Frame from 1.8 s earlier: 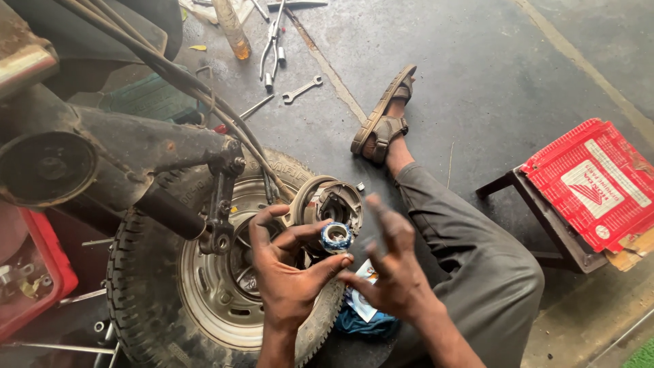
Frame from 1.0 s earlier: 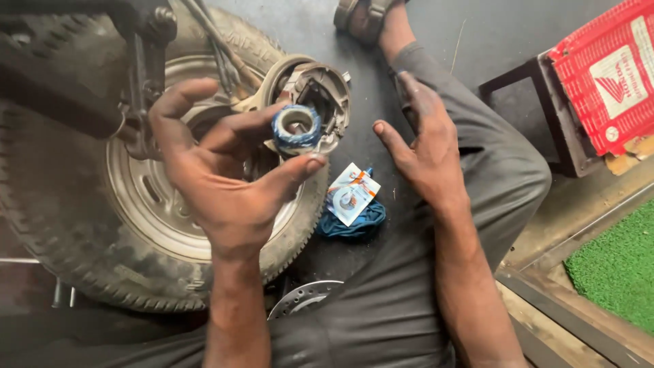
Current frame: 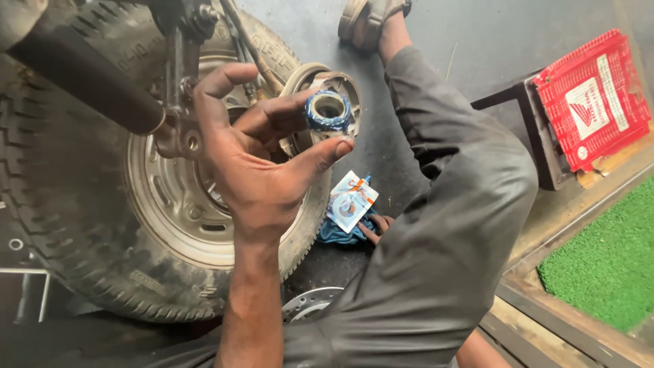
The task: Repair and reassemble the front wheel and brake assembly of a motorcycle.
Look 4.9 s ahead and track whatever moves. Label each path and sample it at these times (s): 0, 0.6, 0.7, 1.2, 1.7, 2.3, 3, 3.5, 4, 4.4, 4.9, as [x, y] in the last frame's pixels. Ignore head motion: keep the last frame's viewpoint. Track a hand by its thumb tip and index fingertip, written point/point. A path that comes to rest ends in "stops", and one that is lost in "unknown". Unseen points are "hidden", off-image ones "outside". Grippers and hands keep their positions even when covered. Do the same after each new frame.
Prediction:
blue-greased metal gear ring: [328, 110] [316, 106] [323, 109] [325, 108] [340, 106] [319, 109] [339, 148] [354, 169] [362, 194] [367, 197] [367, 185]
blue rag: [338, 231] [344, 233] [347, 234] [353, 230] [352, 228] [348, 232] [369, 243] stops
left hand: [345, 141]/[259, 77] [332, 135]/[261, 73] [334, 136]/[263, 70] [339, 132]/[271, 74] [352, 131]/[279, 64] [331, 133]/[258, 69] [351, 186]/[294, 90] [361, 201]/[328, 81] [365, 225]/[357, 95] [367, 232]/[361, 99] [364, 218]/[354, 96]
right hand: [519, 202]/[522, 195] [525, 258]/[529, 248] [524, 262]/[529, 251] [518, 269]/[523, 257] [509, 255]/[516, 241] [491, 231]/[497, 214] [417, 134]/[389, 132] [384, 169]/[329, 180] [397, 181]/[345, 173] [387, 210]/[344, 183] [397, 194]/[349, 174]

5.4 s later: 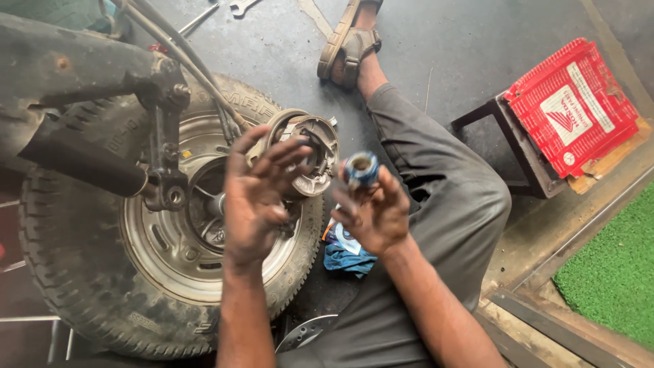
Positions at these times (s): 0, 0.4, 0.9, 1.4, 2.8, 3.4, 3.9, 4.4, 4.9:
blue-greased metal gear ring: [361, 169] [346, 143] [322, 152] [310, 159] hidden hidden hidden hidden hidden
left hand: [291, 224]/[273, 127] [236, 207]/[231, 134] [232, 202]/[235, 140] [230, 203]/[237, 143] [251, 197]/[252, 145] stops
right hand: [387, 171]/[346, 168] [363, 144]/[345, 145] [325, 159]/[325, 149] [310, 169]/[318, 150] [301, 170]/[305, 147] [301, 173]/[300, 149] [302, 173]/[299, 151] [301, 172]/[297, 153] [301, 168]/[298, 155]

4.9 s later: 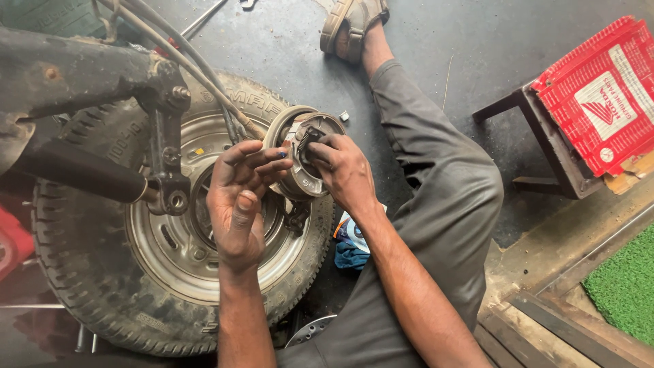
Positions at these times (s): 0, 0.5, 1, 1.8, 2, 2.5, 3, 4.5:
grease pouch: [350, 231] [350, 231] [350, 231] [350, 231] [350, 231] [357, 212] [368, 207] [366, 209]
small silver cap: [344, 117] [344, 117] [344, 117] [344, 117] [344, 117] [361, 122] [376, 126] hidden
left hand: [248, 195]/[256, 142] [247, 195]/[255, 143] [247, 194]/[254, 141] [221, 205]/[231, 146] [228, 204]/[235, 145] [364, 233]/[353, 214] [383, 233]/[371, 215] [387, 246]/[373, 210]
right hand: [314, 159]/[311, 146] [310, 160]/[311, 145] [306, 154]/[316, 142] [372, 112]/[375, 114] [365, 112]/[364, 107] [351, 122]/[353, 117] [384, 126]/[377, 118] [372, 177]/[373, 180]

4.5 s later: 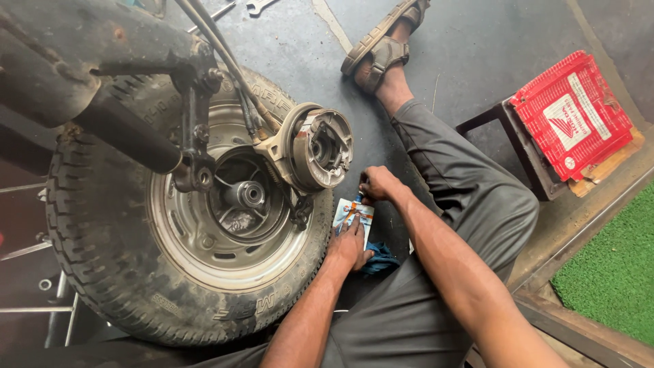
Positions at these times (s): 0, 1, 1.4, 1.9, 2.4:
right hand: [359, 188]/[360, 190] [356, 194]/[370, 195] [353, 198]/[363, 193] stops

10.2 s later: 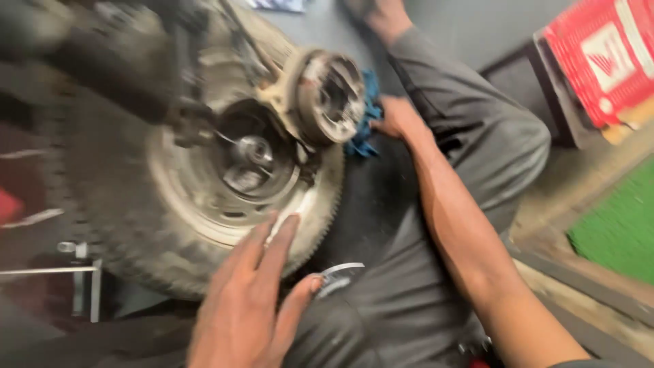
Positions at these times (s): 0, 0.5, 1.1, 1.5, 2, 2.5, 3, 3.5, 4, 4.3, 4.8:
blue rag: [366, 114] [366, 111] [364, 138] [380, 135] stops
drum brake panel with shoes: [327, 97] [327, 97] [327, 97] [314, 97] [310, 127] [316, 139] [270, 163] [224, 177] [210, 193] [219, 199] [239, 213]
scooter wheel with tyre: [209, 158] [209, 158] [209, 158] [209, 158] [209, 158] [209, 158] [209, 158] [209, 158] [209, 158] [209, 158] [229, 175]
left hand: [314, 273]/[288, 211] [300, 262]/[259, 197] [302, 263]/[258, 199] [281, 265]/[231, 208] [296, 267]/[250, 205] [299, 272]/[255, 208] [299, 277]/[256, 211] [289, 276]/[245, 213] [176, 276]/[82, 233] [21, 239]/[65, 220] [64, 237]/[118, 226]
right hand: [372, 127]/[374, 101] [375, 135]/[378, 95] [377, 126]/[379, 110] [364, 70]/[339, 73] [383, 103]/[355, 100] [363, 149]/[350, 139] [342, 145]/[365, 147] [273, 177]/[304, 172] [266, 184]/[294, 176] [274, 179]/[296, 166] [283, 167]/[294, 163]

